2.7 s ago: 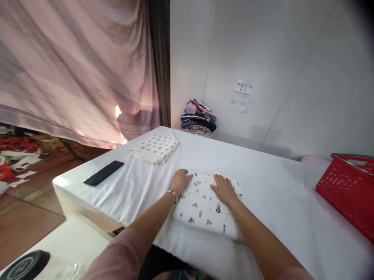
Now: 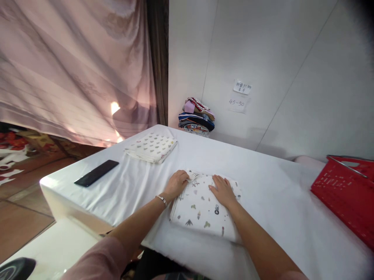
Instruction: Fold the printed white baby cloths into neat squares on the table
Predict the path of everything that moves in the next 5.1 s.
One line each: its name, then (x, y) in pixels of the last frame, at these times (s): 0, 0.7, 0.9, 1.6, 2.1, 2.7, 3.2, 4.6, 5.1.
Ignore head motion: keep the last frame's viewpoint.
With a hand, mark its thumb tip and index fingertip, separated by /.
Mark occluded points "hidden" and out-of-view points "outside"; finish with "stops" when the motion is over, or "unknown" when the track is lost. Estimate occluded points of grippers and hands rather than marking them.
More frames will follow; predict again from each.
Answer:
left hand: (185, 182)/(189, 181) (187, 178)/(189, 178) (187, 177)/(187, 177) (187, 173)/(187, 173) (189, 173)/(188, 173) (189, 172)/(189, 168) (199, 178)/(200, 169) (187, 195)/(182, 186) (181, 200)/(177, 192)

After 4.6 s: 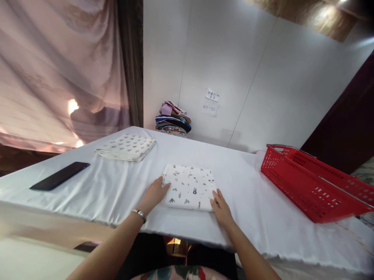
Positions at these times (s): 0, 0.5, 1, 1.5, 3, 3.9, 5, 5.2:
left hand: (168, 184)/(163, 179) (163, 188)/(158, 183) (161, 192)/(156, 196) (160, 191)/(156, 197) (167, 176)/(163, 180) (167, 171)/(164, 176) (162, 183)/(160, 178) (157, 192)/(153, 187)
right hand: (212, 200)/(213, 192) (211, 209)/(210, 201) (200, 215)/(201, 200) stops

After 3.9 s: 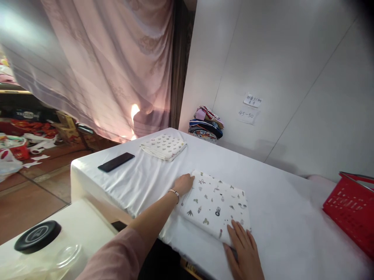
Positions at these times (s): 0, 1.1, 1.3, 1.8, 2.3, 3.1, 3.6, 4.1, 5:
left hand: (194, 176)/(190, 181) (188, 190)/(187, 182) (182, 197)/(179, 190) (180, 202)/(177, 205) (180, 199)/(178, 202) (197, 192)/(195, 180) (197, 191)/(195, 182) (196, 173)/(195, 170) (196, 169)/(197, 170)
right hand: (227, 245)/(226, 227) (227, 246)/(226, 228) (229, 244)/(227, 225) (224, 236)/(225, 219) (223, 240)/(224, 220) (223, 226)/(222, 208) unknown

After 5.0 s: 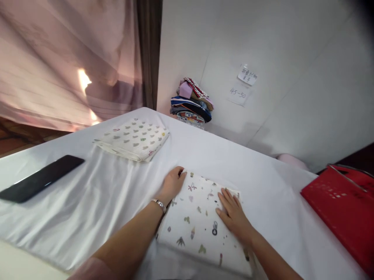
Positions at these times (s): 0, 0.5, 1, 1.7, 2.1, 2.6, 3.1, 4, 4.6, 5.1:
white baby cloth with rabbit and plant print: (203, 215) (203, 215) (203, 215) (203, 215) (205, 215) (211, 203) stops
left hand: (185, 173)/(185, 172) (186, 171)/(184, 170) (193, 180)/(195, 174) stops
right hand: (218, 210)/(218, 194) (195, 196)/(197, 179) (202, 197)/(203, 181) (232, 193)/(233, 185) (231, 193)/(234, 189) (231, 173)/(234, 167) (203, 208)/(203, 192) (164, 274)/(168, 232) (241, 209)/(244, 198) (238, 187)/(241, 183)

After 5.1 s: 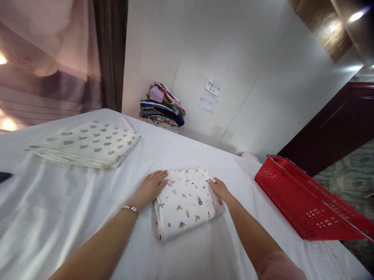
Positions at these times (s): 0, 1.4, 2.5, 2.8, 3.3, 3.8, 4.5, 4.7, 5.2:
white baby cloth with rabbit and plant print: (188, 199) (191, 188) (187, 189) (187, 189) (188, 189) stops
left hand: (167, 180)/(169, 174) (168, 182)/(170, 175) (168, 206)/(176, 199) (172, 203)/(175, 201) (171, 201)/(174, 202) (167, 197)/(176, 198) (175, 202)/(175, 204) (175, 202)/(175, 205) (171, 190)/(174, 190)
right hand: (210, 181)/(212, 179) (179, 215)/(180, 215) (178, 222)/(177, 213) (182, 216)/(179, 213) (183, 218)/(179, 216) (177, 220)/(175, 219) (177, 222)/(173, 224) (185, 196)/(179, 191) (173, 184)/(174, 174)

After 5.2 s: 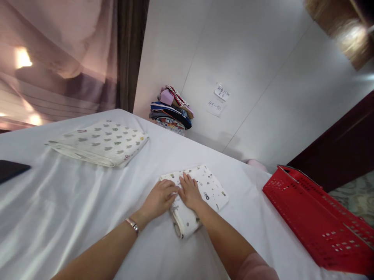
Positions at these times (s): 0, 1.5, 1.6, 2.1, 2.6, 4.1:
white baby cloth with rabbit and plant print: (195, 194) (190, 194) (190, 195) (194, 189) (196, 189) (208, 205)
left hand: (175, 195)/(179, 195) (172, 190)/(174, 185) (172, 190)/(174, 185) (171, 187)/(173, 184) (171, 187)/(173, 184) (191, 210)/(183, 206)
right hand: (177, 188)/(179, 178) (200, 165)/(204, 165) (201, 165)/(205, 163) (186, 193)/(187, 182) (197, 241)/(194, 221) (232, 232)/(234, 214)

